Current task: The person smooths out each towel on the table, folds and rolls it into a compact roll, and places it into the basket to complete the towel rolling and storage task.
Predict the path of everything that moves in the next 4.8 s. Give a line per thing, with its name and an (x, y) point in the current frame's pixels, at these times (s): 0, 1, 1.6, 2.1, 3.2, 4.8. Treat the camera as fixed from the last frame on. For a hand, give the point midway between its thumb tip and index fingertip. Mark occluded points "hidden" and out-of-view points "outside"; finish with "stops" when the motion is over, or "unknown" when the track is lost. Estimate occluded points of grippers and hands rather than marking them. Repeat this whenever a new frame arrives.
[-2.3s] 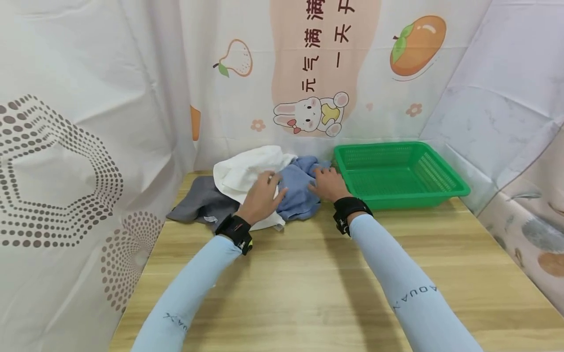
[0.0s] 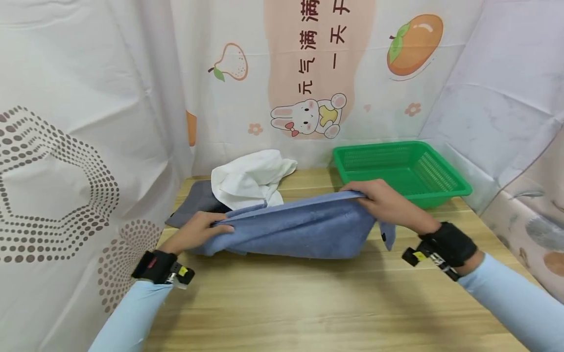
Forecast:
blue towel: (295, 229) (305, 256) (297, 243) (309, 252) (317, 255) (318, 259)
left hand: (229, 232) (188, 200) (193, 211) (199, 241) (201, 232) (197, 246)
right hand: (349, 197) (420, 186) (414, 205) (414, 249) (427, 224) (443, 255)

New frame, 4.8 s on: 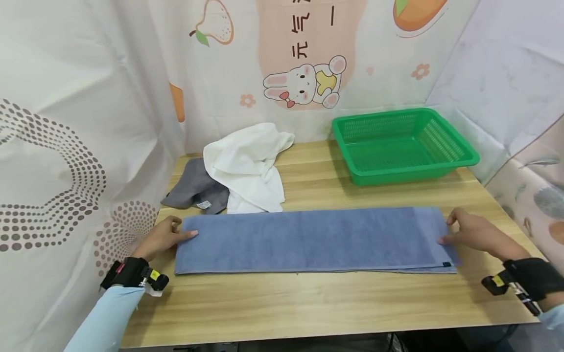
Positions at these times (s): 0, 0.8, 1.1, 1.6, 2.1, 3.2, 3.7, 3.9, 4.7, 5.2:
blue towel: (316, 241) (348, 229) (354, 233) (347, 231) (305, 239) (316, 248) (319, 226) (320, 220) (315, 215) (316, 211)
left hand: (191, 230) (241, 210) (262, 206) (263, 233) (254, 241) (275, 252) (317, 278) (327, 275) (300, 265) (303, 260)
right hand: (448, 233) (262, 230) (261, 225) (270, 213) (302, 193) (355, 226) (306, 189) (300, 184) (348, 270) (350, 255)

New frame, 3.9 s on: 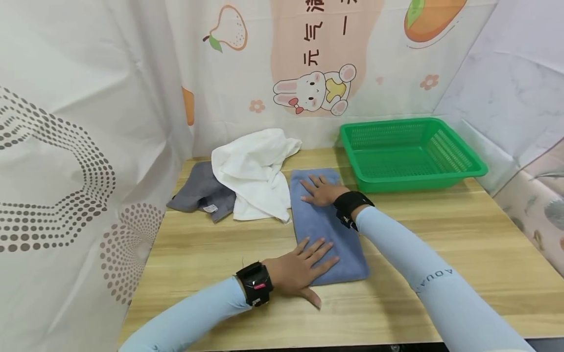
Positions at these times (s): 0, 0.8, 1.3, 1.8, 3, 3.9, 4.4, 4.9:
blue towel: (327, 227) (323, 222) (324, 218) (324, 215) stops
left hand: (335, 283) (308, 272) (311, 267) (310, 251) (311, 237) (311, 244) (309, 233) (309, 233)
right hand: (307, 189) (357, 279) (358, 263) (360, 252) (355, 236) (356, 241) (355, 231) (357, 232)

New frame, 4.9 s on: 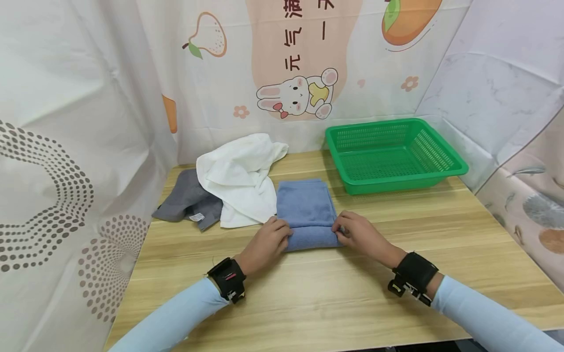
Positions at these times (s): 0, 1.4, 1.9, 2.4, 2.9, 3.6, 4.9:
right hand: (342, 235) (339, 228) (335, 235) (334, 228) (334, 223) (332, 228) (329, 230)

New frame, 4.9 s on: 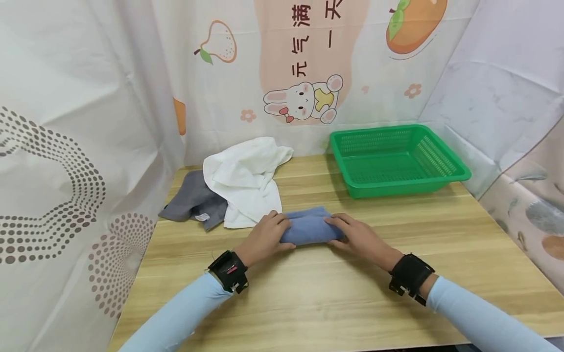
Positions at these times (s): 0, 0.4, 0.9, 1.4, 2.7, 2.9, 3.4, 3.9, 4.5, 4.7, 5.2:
blue towel: (309, 228) (309, 229) (309, 228) (301, 227) (304, 227) (303, 225) (304, 226) (321, 199) (343, 155) (347, 151) (342, 148)
left hand: (298, 237) (296, 226) (303, 230) (301, 234) (303, 228) (303, 230) (298, 227) (297, 207) (358, 193) stops
right hand: (333, 232) (331, 226) (327, 225) (311, 231) (313, 227) (313, 227) (320, 227) (343, 204) (363, 166) (365, 163) (362, 159)

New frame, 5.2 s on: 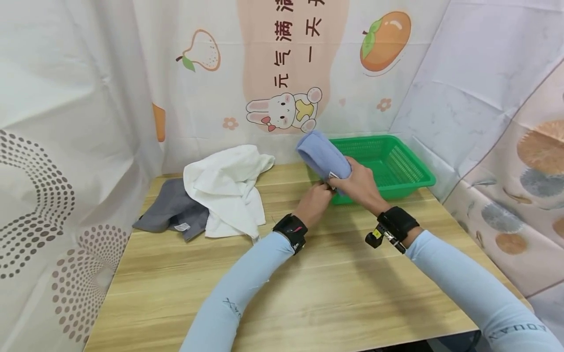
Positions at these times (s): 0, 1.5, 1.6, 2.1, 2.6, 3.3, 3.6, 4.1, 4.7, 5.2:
blue towel: (323, 156) (332, 147) (333, 147) (337, 149) (339, 149) (343, 153) (343, 155) (342, 156) (339, 160) (338, 163)
right hand: (342, 167) (347, 159) (347, 159) (351, 159) (354, 160) (358, 163) (358, 165) (357, 167) (355, 173) (353, 176)

